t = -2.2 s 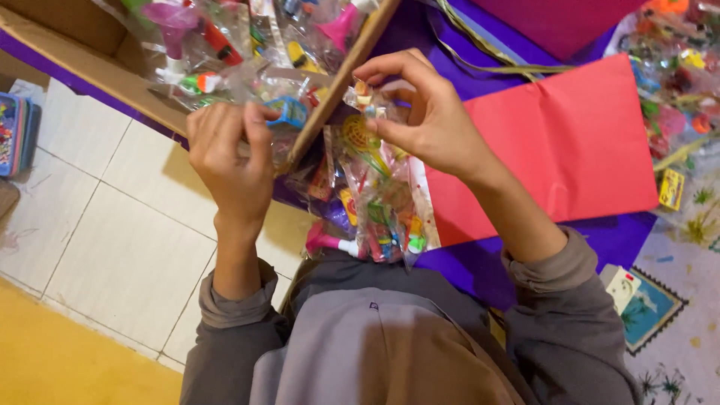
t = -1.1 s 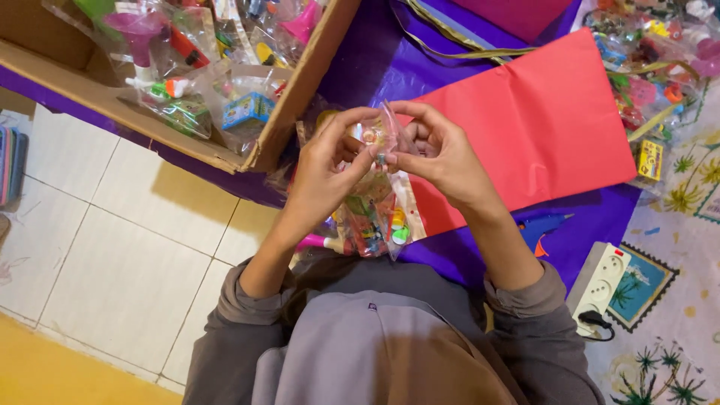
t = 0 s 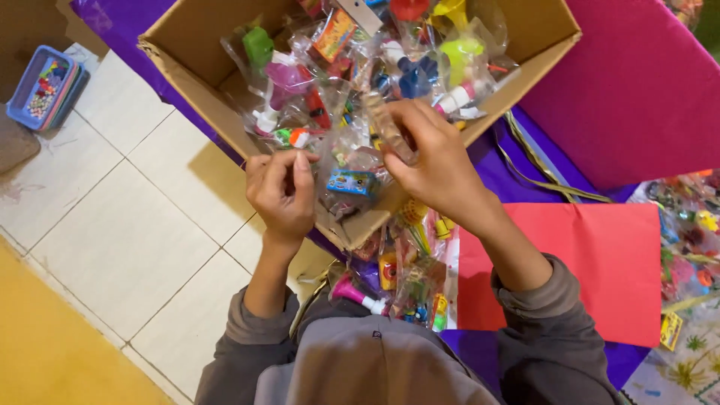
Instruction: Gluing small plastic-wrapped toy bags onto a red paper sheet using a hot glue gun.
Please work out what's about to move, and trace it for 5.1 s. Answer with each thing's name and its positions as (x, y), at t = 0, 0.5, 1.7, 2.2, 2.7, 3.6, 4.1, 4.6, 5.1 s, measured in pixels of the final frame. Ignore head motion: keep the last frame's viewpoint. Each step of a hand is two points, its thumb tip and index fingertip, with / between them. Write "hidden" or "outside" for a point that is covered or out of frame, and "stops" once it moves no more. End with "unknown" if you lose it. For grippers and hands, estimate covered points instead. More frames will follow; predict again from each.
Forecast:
clear bag with orange toy: hidden hidden hidden (384, 179) (464, 247) hidden hidden hidden hidden
bagged pink toy horn: (450, 104) (450, 104) (450, 104) (450, 104) (450, 104) (450, 104) (393, 133) (410, 106) (410, 106)
left hand: (302, 155)/(315, 161) (296, 172)/(312, 177) (289, 179)/(304, 182) (306, 184)/(318, 181) (426, 266)/(430, 247) (343, 190)/(347, 175) (349, 187)/(360, 163) (351, 185)/(362, 161) (356, 185)/(365, 161)
right hand: (387, 152)/(378, 114) (343, 194)/(322, 173) (346, 153)/(338, 149) (432, 161)/(436, 142) (521, 235)/(515, 220) (440, 161)/(438, 147) (385, 201)/(359, 163) (433, 119)/(440, 88) (435, 91)/(437, 97)

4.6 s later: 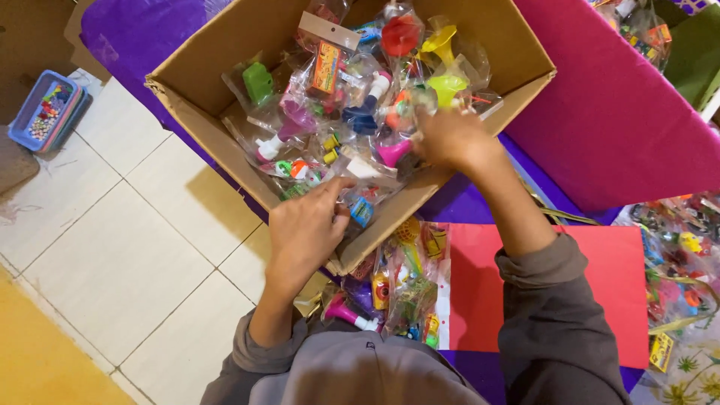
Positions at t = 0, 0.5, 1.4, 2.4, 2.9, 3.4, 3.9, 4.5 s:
bagged lime toy horn: (447, 90) (447, 90) (447, 90) (411, 108) (397, 126) stops
right hand: (416, 144)/(423, 115) (416, 119)/(419, 124) (419, 154)/(406, 138) (435, 133)/(428, 100) (431, 105)/(433, 95) (414, 125)/(413, 102) (418, 134)/(418, 104) (419, 134)/(427, 139)

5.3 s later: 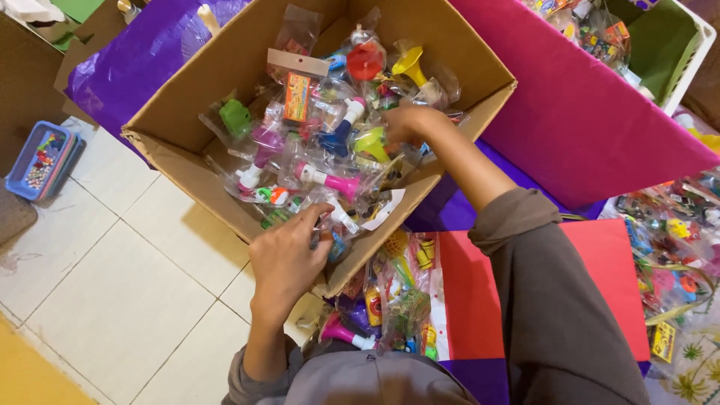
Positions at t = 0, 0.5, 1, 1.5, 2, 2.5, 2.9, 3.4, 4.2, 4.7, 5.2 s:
clear bag with round green toy: hidden hidden hidden hidden (414, 118) (462, 244) (533, 324) (515, 385) outside outside outside
clear bag with red and white toy: hidden hidden hidden hidden hidden (316, 226) (332, 246) (404, 313) (371, 360) (344, 348) (328, 342)
left hand: (321, 232)/(326, 212) (320, 233)/(325, 213) (321, 236)/(326, 214) (322, 235)/(327, 215) (325, 232)/(329, 208) (343, 244)/(336, 232) (339, 303)/(343, 294) (414, 362)/(426, 351) (405, 366)/(420, 353) (381, 340)/(393, 328) (349, 337)/(343, 329)
right hand: (392, 147)/(382, 127) (387, 158)/(379, 116) (398, 119)/(381, 123) (374, 106)/(377, 112) (414, 117)/(420, 85) (476, 251)/(469, 230) (552, 328)/(554, 300) (540, 382)/(540, 373) (475, 402)/(452, 380) outside/(454, 376) (453, 393)/(432, 351)

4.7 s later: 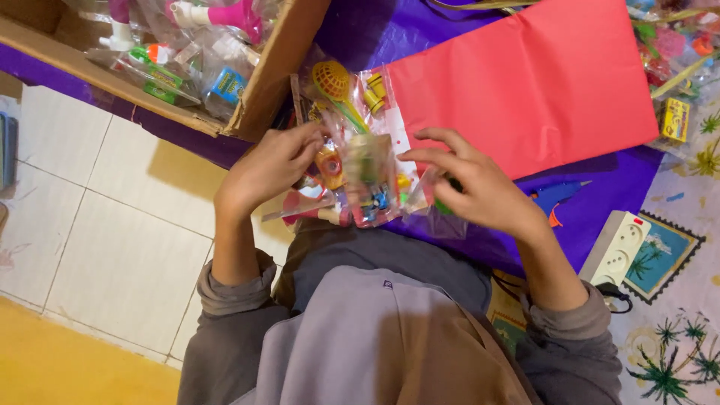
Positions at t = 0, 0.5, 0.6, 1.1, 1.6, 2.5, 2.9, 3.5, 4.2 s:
clear bag with round green toy: (446, 200) (424, 202) (428, 199) (456, 167) (439, 164) (467, 199) (444, 185) hidden hidden
clear bag with red and white toy: (306, 198) (292, 201) (291, 204) (213, 65) (212, 39) stops
blue hot glue gun: (554, 198) (554, 198) (554, 198) (554, 198) (554, 198) (578, 199) (632, 223) (518, 185) (499, 171)
left hand: (314, 147)/(329, 137) (283, 160)/(283, 162) (279, 162)/(280, 166) (131, 26)/outside (412, 151)/(411, 103) (469, 180)/(489, 151) (445, 160)/(463, 130) (433, 206)/(448, 186) (432, 200)/(435, 187)
right hand: (443, 185)/(405, 157) (415, 183)/(382, 150) (422, 179)/(390, 148) (468, 144)/(458, 135) (471, 163)/(476, 155) (545, 222)/(576, 210) (586, 245)/(577, 225) (480, 197)/(498, 201) (470, 185)/(485, 186)

